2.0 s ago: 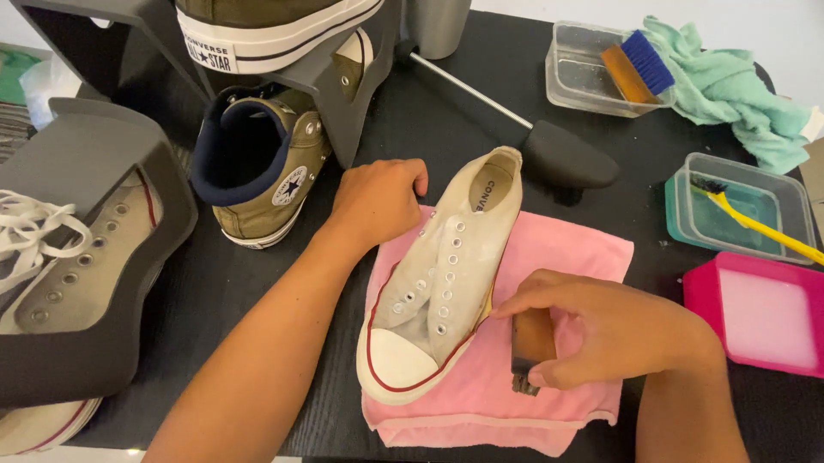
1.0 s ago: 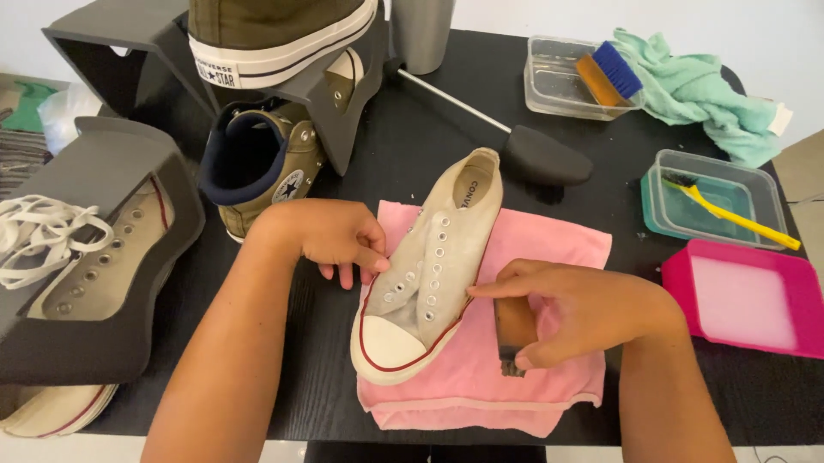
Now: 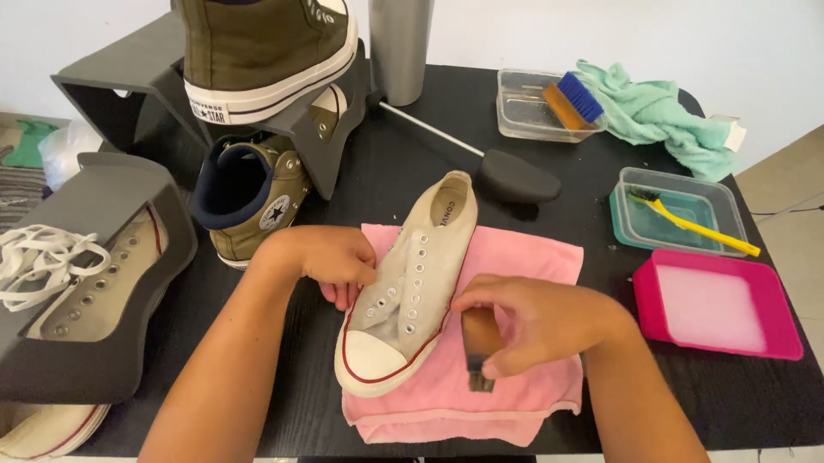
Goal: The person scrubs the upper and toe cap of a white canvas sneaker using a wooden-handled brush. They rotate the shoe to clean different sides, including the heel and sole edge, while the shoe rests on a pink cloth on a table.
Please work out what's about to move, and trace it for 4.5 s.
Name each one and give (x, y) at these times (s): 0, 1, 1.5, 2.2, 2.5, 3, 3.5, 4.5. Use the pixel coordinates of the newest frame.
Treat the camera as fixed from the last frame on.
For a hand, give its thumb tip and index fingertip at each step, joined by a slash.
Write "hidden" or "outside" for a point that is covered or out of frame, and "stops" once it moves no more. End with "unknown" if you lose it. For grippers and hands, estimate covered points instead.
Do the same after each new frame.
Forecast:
wooden brush with dark bristles: (480, 343) (441, 301) (440, 264) (440, 294) (472, 240) (468, 240) (461, 245) (473, 257)
left hand: (365, 280)/(358, 297) (383, 240)/(371, 263) (379, 242)/(374, 265) (377, 233)/(373, 258) (374, 224)/(379, 243) (376, 193)/(396, 154) (382, 198)/(380, 151) (401, 195)/(406, 185)
right hand: (492, 371)/(450, 314) (437, 354)/(422, 271) (422, 297)/(429, 233) (440, 348)/(426, 274) (459, 283)/(467, 216) (458, 285)/(462, 216) (453, 291)/(453, 220) (469, 309)/(471, 218)

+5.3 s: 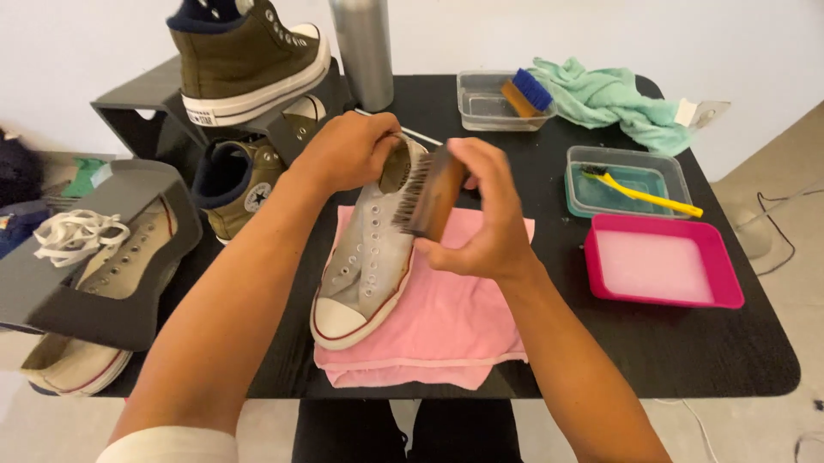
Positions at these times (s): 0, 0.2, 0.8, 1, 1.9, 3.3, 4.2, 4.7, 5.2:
white low-top canvas sneaker: (369, 247) (369, 247) (406, 282) (402, 283) (389, 278) stops
wooden brush with dark bristles: (431, 194) (458, 177) (415, 233) (390, 264) (373, 260) (414, 291) (424, 300) (400, 237) (395, 239)
left hand: (393, 138)/(396, 138) (371, 129)/(370, 121) (359, 192)/(353, 197) (367, 191)/(349, 199) (349, 170)/(341, 211) (356, 173)/(331, 198) (357, 178)/(330, 201) (357, 176)/(350, 208) (358, 175)/(347, 210)
right hand: (413, 249)/(454, 146) (432, 229)/(497, 130) (418, 272)/(413, 187) (401, 305)/(368, 237) (400, 299)/(349, 265) (434, 335)/(389, 291) (449, 342)/(401, 314) (402, 284)/(382, 230) (399, 284)/(384, 232)

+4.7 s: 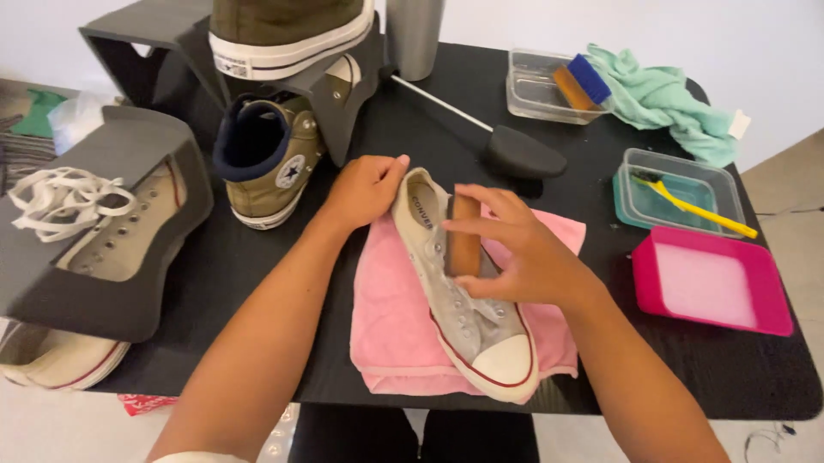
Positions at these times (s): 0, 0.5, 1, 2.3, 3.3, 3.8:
wooden brush with dark bristles: (463, 237) (456, 239) (448, 184) (462, 203) (420, 212) (435, 255)
left hand: (403, 158)/(389, 193) (404, 157)/(388, 195) (402, 157)/(385, 196) (375, 149)/(383, 164) (364, 167)/(385, 161) (371, 172)/(389, 169)
right hand: (459, 289)/(445, 228) (455, 289)/(445, 229) (456, 231)/(432, 176) (460, 220)/(443, 179) (438, 248)/(420, 240) (454, 272)/(421, 262)

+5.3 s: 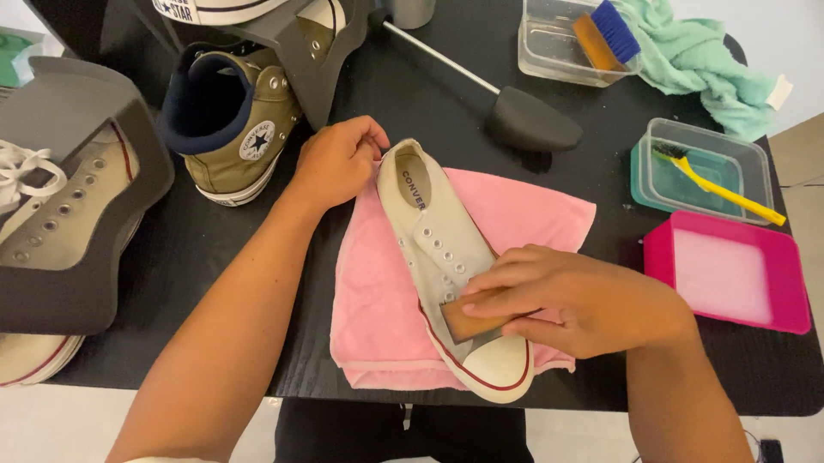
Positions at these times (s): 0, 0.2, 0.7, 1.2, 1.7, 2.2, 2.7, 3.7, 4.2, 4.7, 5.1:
wooden brush with dark bristles: (483, 315) (495, 318) (448, 242) (490, 319) (461, 248) (441, 236) (488, 328) (452, 230) (439, 238) (442, 227) (454, 271)
left hand: (353, 155)/(384, 152) (359, 158)/(384, 154) (364, 148)/(385, 152) (364, 144)/(384, 145) (368, 148)/(388, 147) (369, 148)/(387, 149) (364, 147)/(385, 154) (366, 139)/(381, 138) (366, 141)/(383, 141) stops
right hand: (501, 331)/(462, 316) (510, 332)/(471, 312) (462, 257)/(445, 234) (506, 328)/(462, 309) (469, 265)/(443, 238) (461, 246)/(432, 232) (502, 338)/(464, 319) (469, 245)/(434, 223) (460, 259)/(413, 227) (460, 250)/(419, 209) (470, 295)/(434, 261)

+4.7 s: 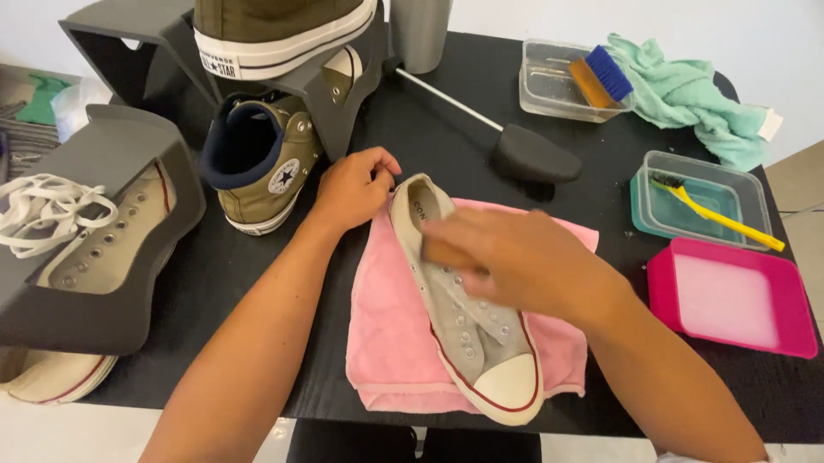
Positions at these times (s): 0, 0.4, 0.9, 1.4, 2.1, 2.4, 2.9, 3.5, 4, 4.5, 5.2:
wooden brush with dark bristles: (455, 252) (467, 294) (483, 280) (479, 259) (500, 241) (491, 294) (450, 266) (460, 279) (459, 270) (462, 285) (464, 273)
left hand: (381, 177)/(396, 174) (383, 178)/(397, 179) (383, 179)/(399, 178) (386, 179)/(400, 178) (385, 179)/(401, 179) (387, 178)/(402, 178) (400, 172)/(409, 178) (412, 185)/(413, 177) (415, 227)/(413, 176) (417, 233)/(412, 177) (407, 196)/(414, 178)
right hand: (472, 274)/(432, 236) (482, 317)/(447, 285) (492, 298)/(471, 274) (483, 276)/(470, 253) (497, 249)/(486, 225) (496, 309)/(513, 299) (461, 295)/(453, 273) (475, 303)/(444, 275) (465, 295)/(431, 257) (478, 307)/(437, 293) (496, 294)/(443, 277)

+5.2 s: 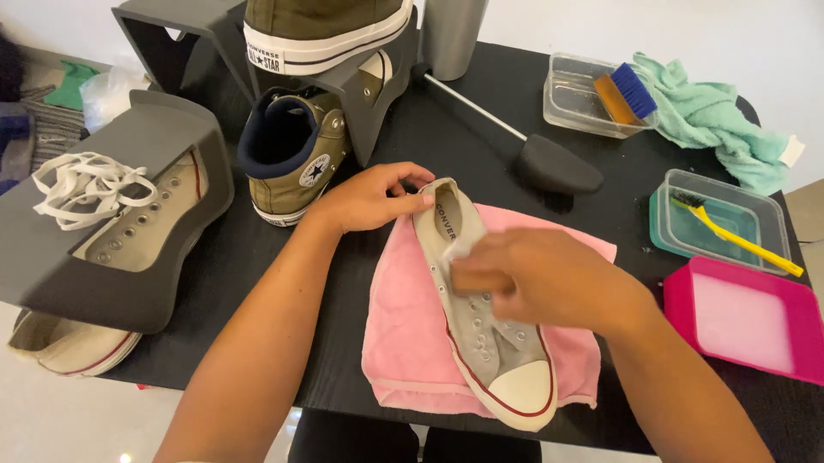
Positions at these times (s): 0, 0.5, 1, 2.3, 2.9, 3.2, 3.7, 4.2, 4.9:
wooden brush with dark bristles: (482, 278) (476, 261) (474, 252) (474, 244) (473, 250) (486, 269) (489, 263) (478, 246) (480, 303)
left hand: (429, 199)/(435, 182) (399, 195)/(429, 188) (402, 193)/(429, 189) stops
right hand: (512, 300)/(460, 280) (511, 277)/(504, 267) (501, 278)/(491, 266) (481, 264)/(469, 254) (489, 270)/(440, 242) (507, 288)/(457, 265) (503, 294)/(464, 257) (502, 272)/(462, 233) (510, 316)/(467, 298)

